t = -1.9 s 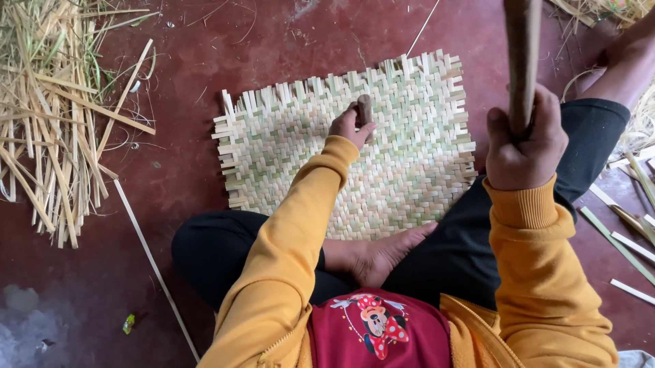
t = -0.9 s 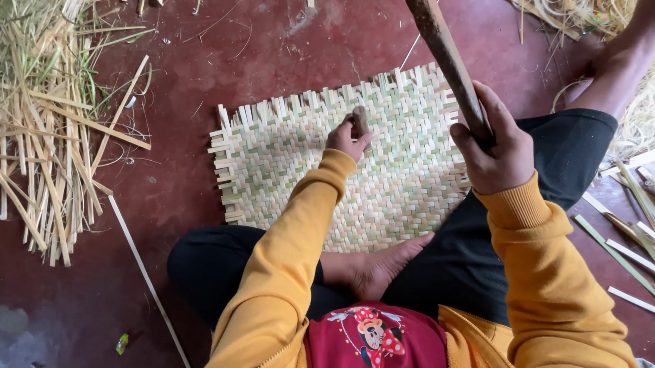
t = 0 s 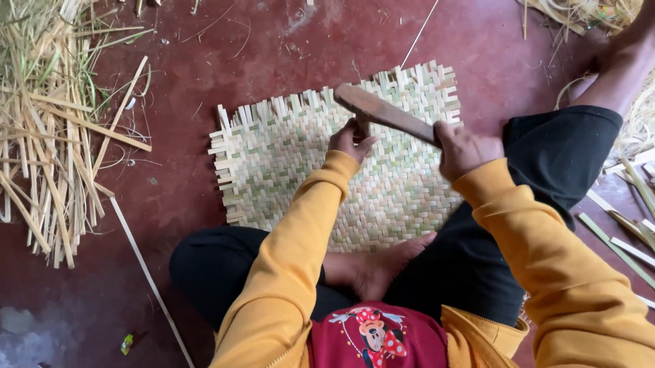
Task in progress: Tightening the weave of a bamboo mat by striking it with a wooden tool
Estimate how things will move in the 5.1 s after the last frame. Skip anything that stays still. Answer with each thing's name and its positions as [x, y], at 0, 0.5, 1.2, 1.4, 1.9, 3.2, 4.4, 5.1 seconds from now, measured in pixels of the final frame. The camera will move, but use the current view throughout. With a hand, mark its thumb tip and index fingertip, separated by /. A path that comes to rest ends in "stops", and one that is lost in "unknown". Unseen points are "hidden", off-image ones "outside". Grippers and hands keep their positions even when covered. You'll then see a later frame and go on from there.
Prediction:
long flat wooden mallet: [394, 118] [544, 45] [423, 113] [488, 62] [546, 61] [648, 57] [479, 68] [523, 65]
short wooden peg: [362, 127] [382, 121] [387, 126] [387, 127] [403, 123] [407, 121] [429, 112] [448, 110]
left hand: [374, 138]/[362, 129] [392, 135]/[381, 125] [396, 137]/[386, 129] [395, 138]/[385, 131] [411, 135]/[402, 129] [415, 133]/[405, 118] [432, 131]/[426, 110] [449, 128]/[448, 101]
right hand: [449, 135]/[448, 124] [541, 104]/[554, 77] [484, 134]/[489, 130] [512, 129]/[513, 108] [545, 137]/[557, 118] [582, 99]/[597, 101] [540, 127]/[543, 120] [561, 129]/[569, 119]

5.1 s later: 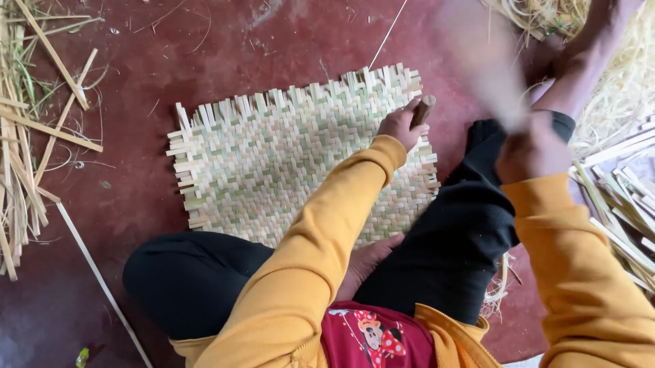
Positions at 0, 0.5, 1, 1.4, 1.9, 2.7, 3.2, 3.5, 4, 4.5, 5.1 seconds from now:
long flat wooden mallet: [491, 72] [608, 108] [619, 105] [387, 112] [500, 75] [455, 66] [521, 73] [516, 72] [500, 56] [570, 64] [573, 75]
short wooden peg: [422, 112] [365, 112] [367, 119] [365, 121] [345, 126] [348, 116] [395, 112] [396, 109] [398, 108] [393, 116] [369, 110]
left hand: [423, 130]/[422, 104] [375, 117]/[366, 112] [377, 133]/[363, 112] [378, 132]/[366, 119] [355, 138]/[341, 122] [363, 119]/[351, 113] [406, 120]/[398, 99] [407, 118]/[397, 97] [406, 116]/[396, 96] [400, 121]/[397, 101] [372, 119]/[372, 97]
right hand: [525, 132]/[532, 122] [531, 129]/[557, 118] [544, 124]/[648, 98] [430, 150]/[416, 121] [451, 141]/[517, 118] [439, 126]/[471, 91] [481, 132]/[529, 100] [487, 126]/[532, 97] [494, 111]/[505, 65] [549, 123]/[567, 63] [515, 131]/[589, 92]

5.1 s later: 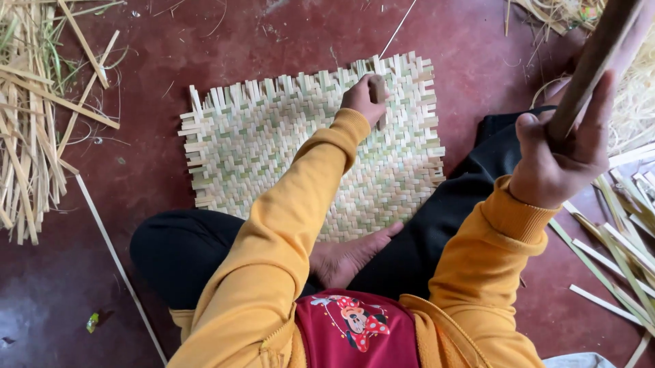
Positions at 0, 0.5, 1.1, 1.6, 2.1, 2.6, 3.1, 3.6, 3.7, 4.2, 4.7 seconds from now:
long flat wooden mallet: [594, 61] [451, 42] [306, 171] [314, 167] [293, 96] [268, 30] [234, 97] [262, 62] [259, 73] [282, 58] [293, 25]
short wooden peg: [378, 98] [335, 120] [216, 130] [233, 131] [239, 132] [241, 131] [243, 127] [245, 125] [244, 123] [251, 126] [252, 120]
left hand: [381, 108]/[381, 86] [340, 127]/[335, 109] [225, 126]/[212, 121] [243, 139]/[228, 116] [243, 142]/[233, 117] [248, 143]/[233, 117] [252, 137]/[241, 120] [252, 135]/[242, 120] [253, 135]/[242, 119] [258, 132]/[247, 115] [258, 130]/[247, 111]
right hand: [528, 121]/[610, 79] [433, 126]/[471, 72] [327, 207]/[334, 194] [344, 196]/[350, 192] [321, 160]/[324, 156] [275, 95]/[276, 94] [301, 110]/[299, 97] [304, 110]/[306, 98] [306, 118]/[307, 107] [320, 127]/[318, 119] [309, 95]/[306, 87]

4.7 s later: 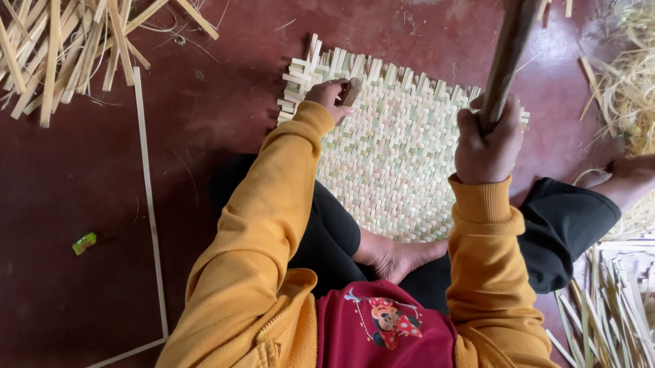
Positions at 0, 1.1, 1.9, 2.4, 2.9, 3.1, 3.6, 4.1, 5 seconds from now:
long flat wooden mallet: [509, 51] [490, 83] [379, 97] [382, 91] [479, 82] [502, 91] [475, 83] [541, 115] [397, 96]
short wooden peg: [349, 97] [353, 98] [351, 110] [351, 105] [349, 107] [352, 106] [350, 103] [367, 112] [364, 112]
left hand: [351, 109]/[347, 86] [356, 108]/[349, 90] [353, 116]/[354, 102] [350, 120]/[354, 95] [349, 119]/[343, 108] [348, 120]/[347, 102] [351, 120]/[352, 100] [366, 125]/[362, 115] [364, 124]/[366, 109]
right hand: [469, 114]/[476, 106] [462, 147]/[468, 140] [427, 130]/[433, 133] [426, 130]/[431, 136] [471, 133]/[480, 126] [471, 126]/[483, 115] [466, 133]/[472, 119] [497, 145]/[516, 135] [446, 130]/[453, 137]

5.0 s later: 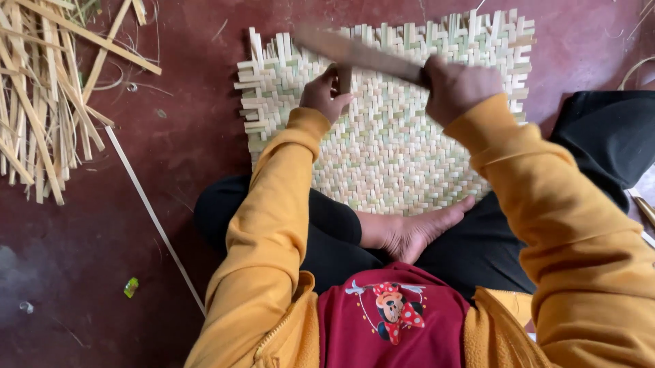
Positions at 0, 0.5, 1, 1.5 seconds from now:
long flat wooden mallet: [363, 57] [387, 28] [609, 50] [630, 47]
short wooden peg: [344, 84] [347, 76] [360, 78] [369, 82]
left hand: [348, 98]/[345, 80] [348, 98]/[347, 75] [367, 85]/[362, 75] [376, 94]/[364, 86]
right hand: [433, 73]/[444, 77] [445, 71]/[452, 70] [539, 102]/[565, 92] [553, 92]/[581, 85]

